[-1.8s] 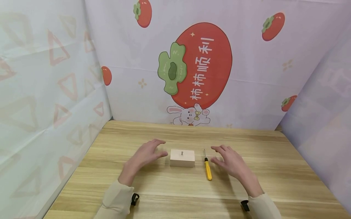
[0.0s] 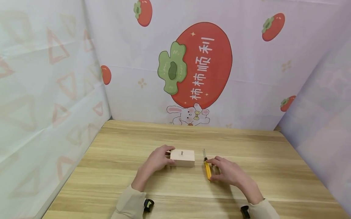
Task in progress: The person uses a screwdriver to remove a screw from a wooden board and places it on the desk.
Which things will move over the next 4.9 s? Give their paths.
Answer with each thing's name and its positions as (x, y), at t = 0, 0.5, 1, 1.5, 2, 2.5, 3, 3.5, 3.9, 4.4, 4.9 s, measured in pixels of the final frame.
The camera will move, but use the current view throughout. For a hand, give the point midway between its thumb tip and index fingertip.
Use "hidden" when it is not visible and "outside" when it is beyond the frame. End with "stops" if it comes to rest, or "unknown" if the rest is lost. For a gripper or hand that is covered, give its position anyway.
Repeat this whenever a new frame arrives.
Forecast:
yellow-handled screwdriver: (207, 167) (208, 166) (207, 165) (208, 162) (205, 153) (195, 142) (187, 138) stops
right hand: (208, 172) (208, 177) (208, 175) (207, 163) (203, 153) (193, 141) (185, 135) (181, 133) (180, 134) (183, 133) (182, 132)

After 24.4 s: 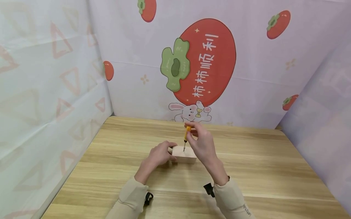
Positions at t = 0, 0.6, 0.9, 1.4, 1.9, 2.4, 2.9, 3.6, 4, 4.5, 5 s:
yellow-handled screwdriver: (186, 136) (187, 135) (186, 135) (187, 135) (189, 135) (186, 136) (187, 135) (189, 135) (191, 136) (199, 138) (208, 142)
right hand: (186, 129) (187, 129) (182, 132) (186, 130) (190, 130) (184, 133) (186, 131) (189, 130) (191, 132) (199, 135) (208, 140)

